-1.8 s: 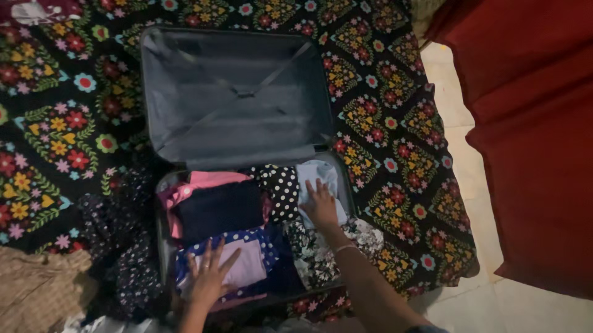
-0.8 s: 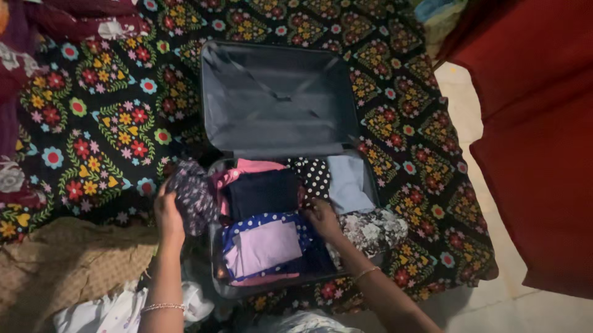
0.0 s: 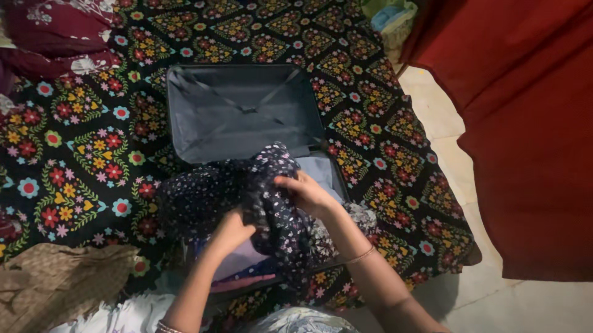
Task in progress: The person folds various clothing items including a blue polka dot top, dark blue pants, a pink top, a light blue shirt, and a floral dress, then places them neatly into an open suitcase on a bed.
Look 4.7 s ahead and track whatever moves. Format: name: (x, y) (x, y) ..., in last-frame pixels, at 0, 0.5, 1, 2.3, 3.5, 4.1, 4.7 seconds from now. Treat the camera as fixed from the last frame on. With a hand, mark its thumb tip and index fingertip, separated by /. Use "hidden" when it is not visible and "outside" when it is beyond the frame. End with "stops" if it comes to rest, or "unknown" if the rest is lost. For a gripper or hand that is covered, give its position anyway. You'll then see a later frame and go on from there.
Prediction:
dark navy dress with small flowers: (250, 199) (241, 183) (255, 184) (245, 197) (249, 96) (258, 120) (265, 223)
left hand: (256, 222)/(255, 201) (133, 183)/(142, 180) (78, 214)/(54, 149) (270, 160)/(275, 128) (193, 154)/(170, 137) (210, 191)/(207, 165) (230, 204)/(241, 201)
right hand: (281, 180)/(276, 178) (324, 161)/(325, 122) (398, 139)/(420, 84) (268, 132)/(263, 102) (356, 22)/outside (385, 1)/outside (260, 101)/(257, 70)

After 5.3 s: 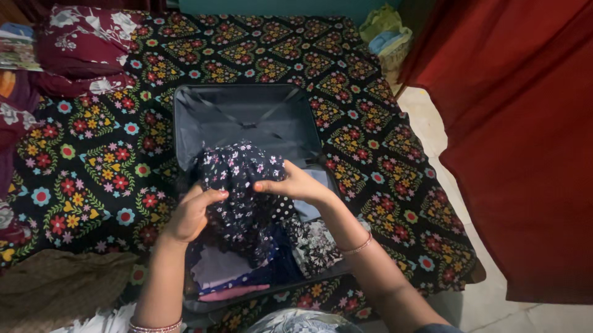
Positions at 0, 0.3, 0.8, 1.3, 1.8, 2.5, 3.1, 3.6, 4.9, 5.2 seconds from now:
dark navy dress with small flowers: (241, 194) (238, 205) (233, 207) (242, 206) (237, 180) (260, 227) (238, 185) (202, 117) (235, 173) (234, 175)
left hand: (219, 192)/(229, 178) (219, 184)/(224, 179) (190, 170)/(204, 169) (190, 196)/(223, 195) (183, 182)/(196, 173) (250, 245)/(253, 233) (168, 168)/(167, 181) (163, 203)/(158, 182) (168, 272)/(170, 259) (175, 265)/(170, 254)
right hand: (258, 187)/(257, 171) (252, 178)/(258, 174) (252, 189)/(252, 186) (260, 162)/(259, 155) (266, 170)/(258, 168) (276, 212)/(264, 212) (288, 144)/(286, 135) (353, 112)/(355, 111) (311, 222)/(313, 216) (300, 242)/(299, 229)

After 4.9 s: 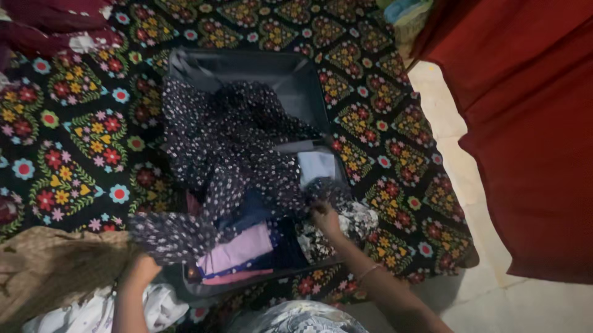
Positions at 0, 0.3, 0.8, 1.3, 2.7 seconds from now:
left hand: (163, 256)/(164, 242) (170, 250)/(164, 239) (228, 248)/(230, 228) (237, 260)/(232, 259) (218, 239)/(207, 229)
right hand: (312, 207)/(314, 200) (300, 227)/(300, 214) (289, 219)/(284, 210) (280, 223)/(280, 211) (300, 214)/(296, 199)

